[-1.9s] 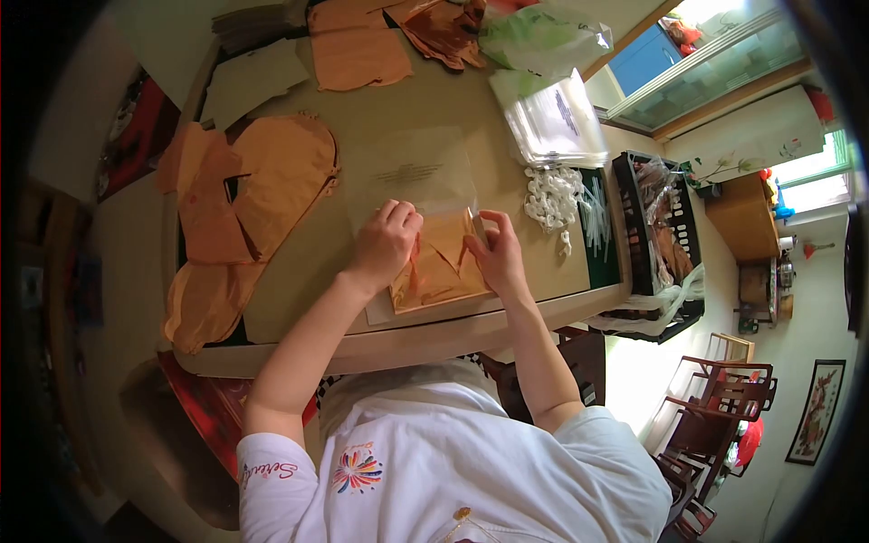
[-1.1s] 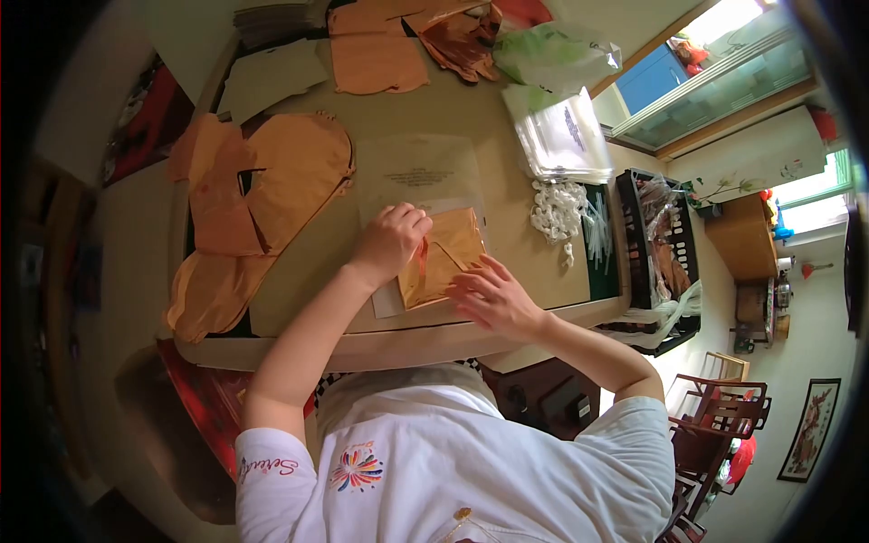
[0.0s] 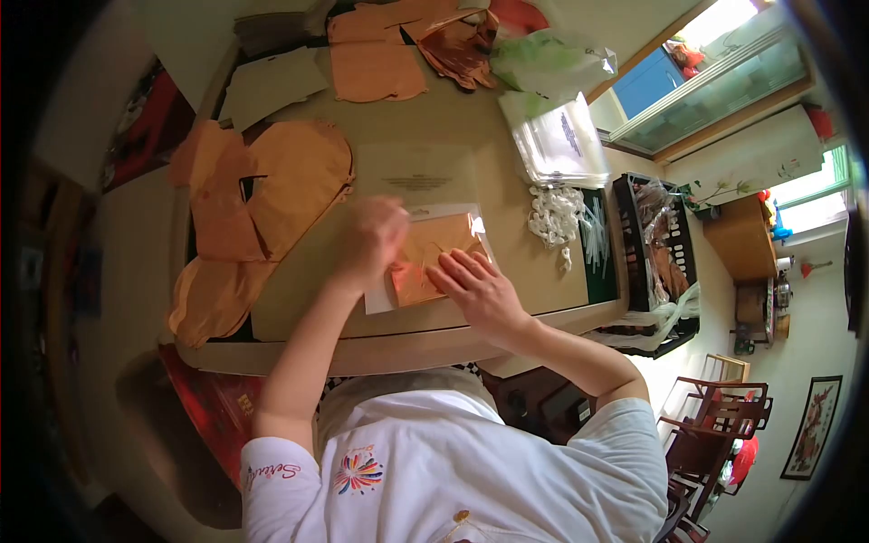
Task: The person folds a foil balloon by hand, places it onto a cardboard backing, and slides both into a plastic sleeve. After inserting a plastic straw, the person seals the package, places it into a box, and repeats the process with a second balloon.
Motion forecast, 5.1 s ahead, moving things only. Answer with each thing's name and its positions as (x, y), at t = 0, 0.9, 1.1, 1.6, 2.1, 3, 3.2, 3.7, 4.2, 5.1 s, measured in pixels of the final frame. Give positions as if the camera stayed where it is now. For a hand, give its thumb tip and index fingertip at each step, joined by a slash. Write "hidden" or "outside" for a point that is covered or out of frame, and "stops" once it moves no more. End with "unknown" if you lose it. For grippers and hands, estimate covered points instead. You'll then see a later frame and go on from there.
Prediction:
folded copper foil balloon: (432, 258) (427, 221) (426, 227) (428, 211) (430, 216) (432, 221) (429, 226) (433, 238) (428, 241) (428, 242)
cardboard backing card: (428, 258) (414, 222) (418, 225) (422, 213) (424, 219) (424, 225) (421, 230) (425, 240) stops
clear plastic sleeve with printed warning: (417, 182) (415, 196) (420, 208) (422, 212) (424, 222) (425, 225) (422, 231) (427, 238) (425, 241) (423, 243)
left hand: (390, 221)/(395, 211) (417, 233)/(421, 221) (422, 249)/(424, 234) (420, 245)/(433, 255) (428, 271)/(438, 271) (429, 316)/(426, 288) (432, 315)/(435, 284) (438, 315)/(441, 284) (435, 322)/(440, 292) (430, 343)/(433, 318)
right hand: (456, 294)/(433, 267) (448, 259)/(428, 231) (436, 279)/(424, 259) (425, 275)/(430, 251) (426, 272)/(429, 257) (431, 277)/(429, 266) (444, 246)/(441, 240) (450, 189)/(448, 186) (435, 191)/(439, 190) (490, 280)/(492, 264)

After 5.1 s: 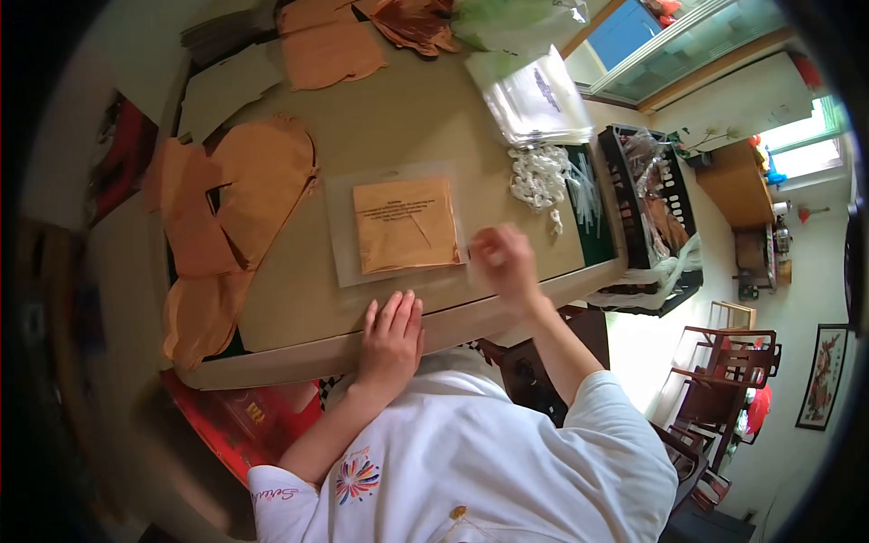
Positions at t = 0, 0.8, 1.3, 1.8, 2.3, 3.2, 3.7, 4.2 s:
small white ribbon bundle: (557, 221) (491, 255) (431, 257) (444, 276) (444, 276) (441, 269) hidden hidden
thin plastic straw: hidden hidden hidden hidden hidden hidden (463, 266) (441, 270)
left hand: (420, 330)/(420, 303) (402, 268)/(414, 249) (403, 255)/(413, 240) (405, 271)/(420, 251) (408, 261)/(413, 250) (409, 258)/(410, 252) (418, 265)/(427, 247) (417, 264)/(424, 245)
right hand: (475, 255)/(476, 238) (497, 258)/(495, 251) (426, 303)/(418, 278) (561, 227)/(561, 223) (540, 255)/(541, 255) (442, 265)/(446, 258) (472, 284)/(478, 279) (454, 288)/(456, 283)

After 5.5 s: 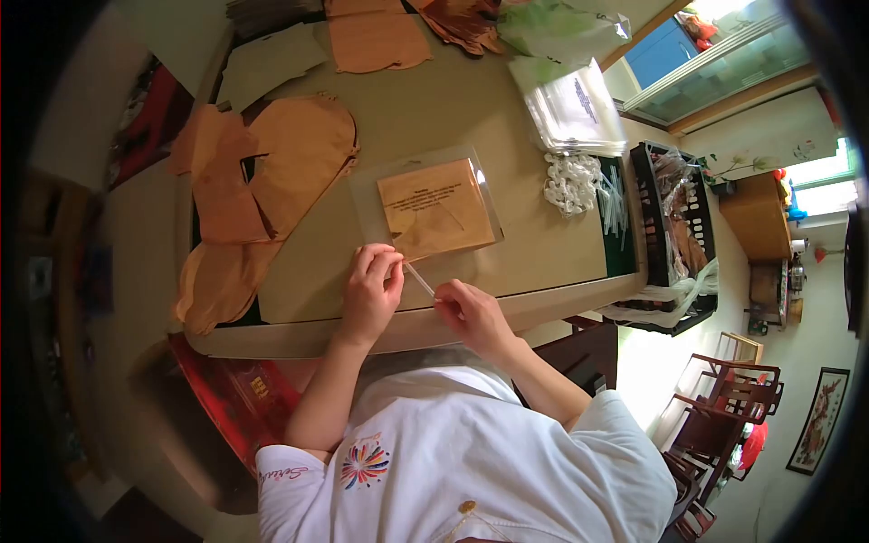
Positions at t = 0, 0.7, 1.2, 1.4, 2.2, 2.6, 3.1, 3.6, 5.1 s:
left hand: (397, 264)/(398, 259) (390, 265)/(392, 236) (382, 260)/(386, 238) (382, 249)/(385, 229) (402, 273)/(410, 247) (434, 268)/(440, 239) (496, 254)/(493, 253) (487, 262)/(485, 257) (499, 259)/(493, 253)
right hand: (440, 306)/(441, 297) (439, 251)/(430, 235) (449, 251)/(436, 235) (448, 250)/(435, 234) (497, 230)/(510, 231) (496, 223)/(500, 222) (495, 230)/(498, 235) stops

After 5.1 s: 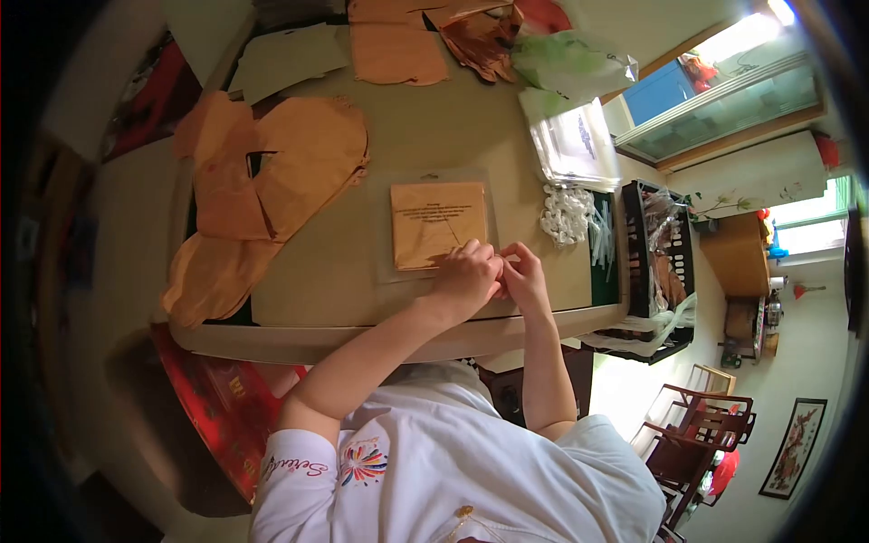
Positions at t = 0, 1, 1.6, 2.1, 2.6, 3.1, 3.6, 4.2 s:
left hand: (496, 282)/(491, 275) (491, 273)/(488, 271) (494, 280)/(489, 277) (169, 197)/(174, 192) (137, 222)/(136, 219) (368, 283)/(370, 263) (387, 284)/(383, 284) (367, 272)/(370, 263)
right hand: (497, 254)/(498, 258) (494, 255)/(497, 258) (494, 256)/(497, 259) (495, 256)/(498, 259) (494, 259)/(493, 254) (497, 278)/(496, 270) (484, 267)/(488, 261) (490, 248)/(496, 235)

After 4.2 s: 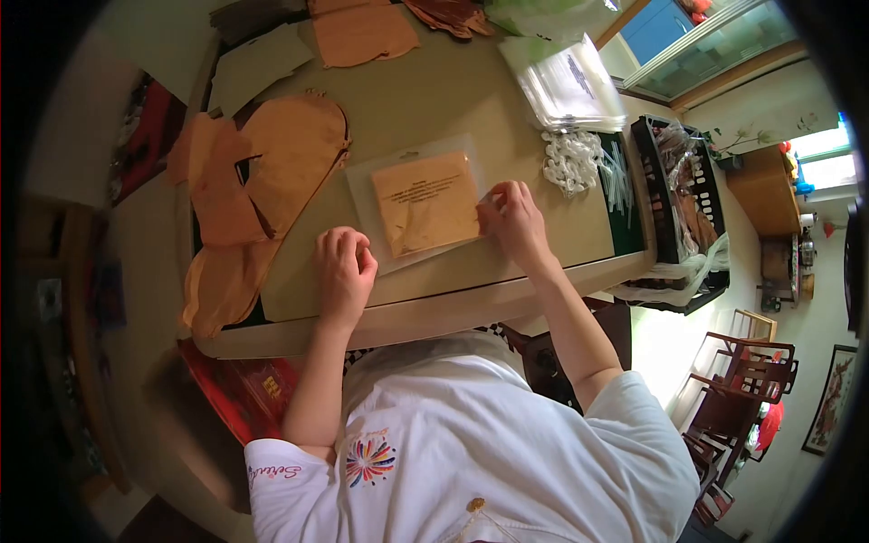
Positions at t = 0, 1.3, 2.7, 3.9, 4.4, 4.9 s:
folded copper foil balloon: (426, 204) (168, 427) (181, 377) hidden hidden hidden
cardboard backing card: (420, 205) (169, 426) (182, 376) hidden hidden hidden
clear plastic sleeve with printed warning: (421, 205) (168, 426) (181, 376) hidden hidden hidden
copper number four foil balloon: (254, 197) (254, 197) (256, 199) (266, 200) stops
left hand: (364, 253)/(363, 244) (149, 458)/(149, 447) (152, 376)/(144, 374) (166, 227)/(168, 231) (173, 251)/(176, 251) (163, 252)/(155, 246)
right hand: (491, 208)/(496, 193) (537, 501)/(514, 507) (291, 169)/(288, 158) (309, 137)/(312, 131) (317, 129)/(320, 119) (313, 124)/(316, 110)

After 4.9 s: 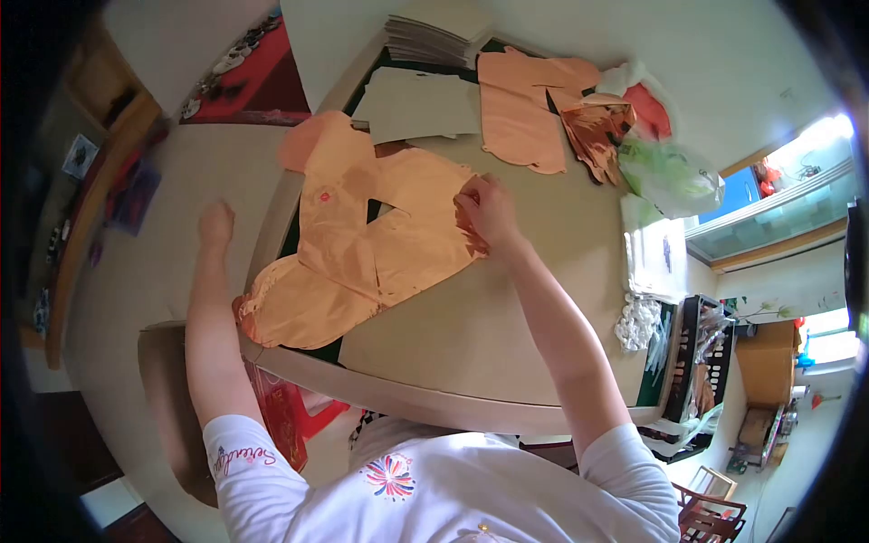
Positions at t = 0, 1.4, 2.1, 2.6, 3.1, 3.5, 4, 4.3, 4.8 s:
copper number four foil balloon: (367, 238) (540, 286) (532, 298) (549, 272) (548, 278) (551, 262) (565, 289) (558, 295) (557, 267)
crinkled copper foil balloon: (595, 132) (595, 132) (595, 132) (595, 132) (595, 132) (595, 130) (574, 206) (555, 280) (557, 284)
left hand: (230, 217)/(224, 206) (383, 284)/(349, 253) (424, 186)/(420, 151) (434, 134)/(442, 124) (490, 270)/(496, 230) (486, 258)/(491, 223) (510, 286)/(520, 254) (500, 290)/(515, 260) (504, 293)/(527, 256)
right hand: (458, 201)/(466, 189) (597, 365)/(595, 367) (540, 271)/(550, 242) (590, 242)/(603, 224) (608, 194)/(613, 191) (603, 140)/(607, 142) (574, 289)/(573, 276) (529, 358)/(525, 333) (522, 304)/(524, 273)

